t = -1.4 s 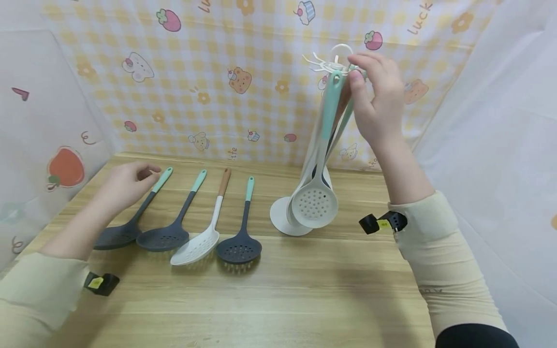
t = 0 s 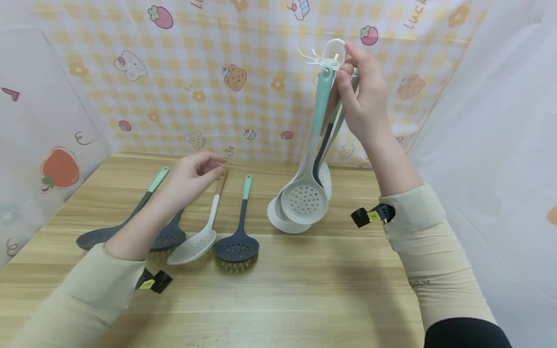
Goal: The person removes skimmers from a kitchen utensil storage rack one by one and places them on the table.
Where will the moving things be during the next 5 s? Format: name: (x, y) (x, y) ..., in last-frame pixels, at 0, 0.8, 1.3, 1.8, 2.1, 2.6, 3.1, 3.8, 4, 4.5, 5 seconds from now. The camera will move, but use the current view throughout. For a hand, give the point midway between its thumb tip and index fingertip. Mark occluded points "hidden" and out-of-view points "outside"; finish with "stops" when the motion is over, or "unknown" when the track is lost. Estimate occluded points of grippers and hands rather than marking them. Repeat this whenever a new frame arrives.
white skimmer with mint handle: (312, 156) (312, 156) (312, 156) (312, 156) (312, 156) (312, 156) (297, 154) (296, 154) (293, 154) (283, 150) (269, 150)
left hand: (221, 165) (249, 171) (259, 173) (270, 164) (280, 157) (287, 156) (290, 159) (290, 161) (287, 161) (277, 160) (265, 164)
right hand: (339, 55) (335, 57) (328, 58) (324, 60) (323, 60) (323, 59) (322, 60) (320, 57) (320, 57) (330, 53) (338, 55)

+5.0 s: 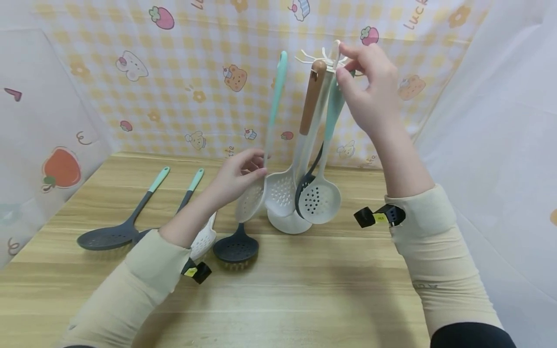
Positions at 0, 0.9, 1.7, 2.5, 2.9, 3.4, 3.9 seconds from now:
white skimmer with mint handle: (267, 152) (225, 158) (176, 162) (109, 166) (86, 171) (74, 179) (75, 185)
left hand: (265, 164) (223, 167) (174, 171) (109, 179) (83, 180) (69, 181) (68, 186)
right hand: (338, 56) (342, 75) stops

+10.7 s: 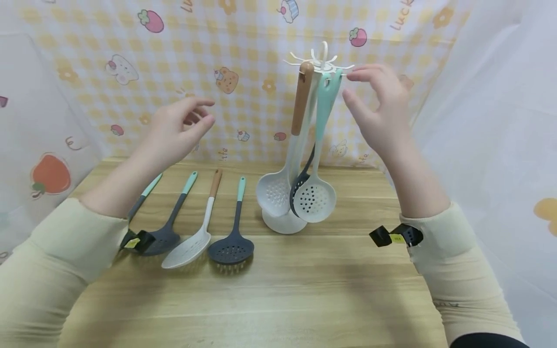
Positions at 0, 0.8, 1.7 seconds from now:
left hand: (209, 108) (259, 50) (296, 47)
right hand: (344, 82) (334, 120) (316, 139)

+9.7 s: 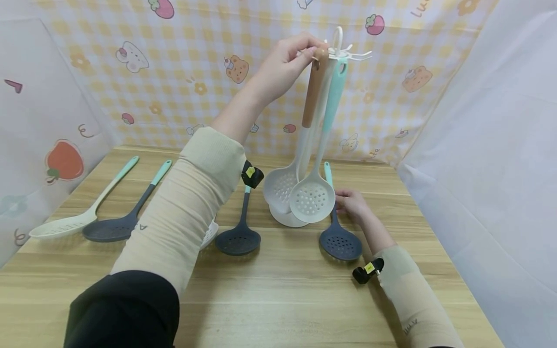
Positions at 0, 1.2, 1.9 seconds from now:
right hand: (330, 196) (330, 199) (339, 176)

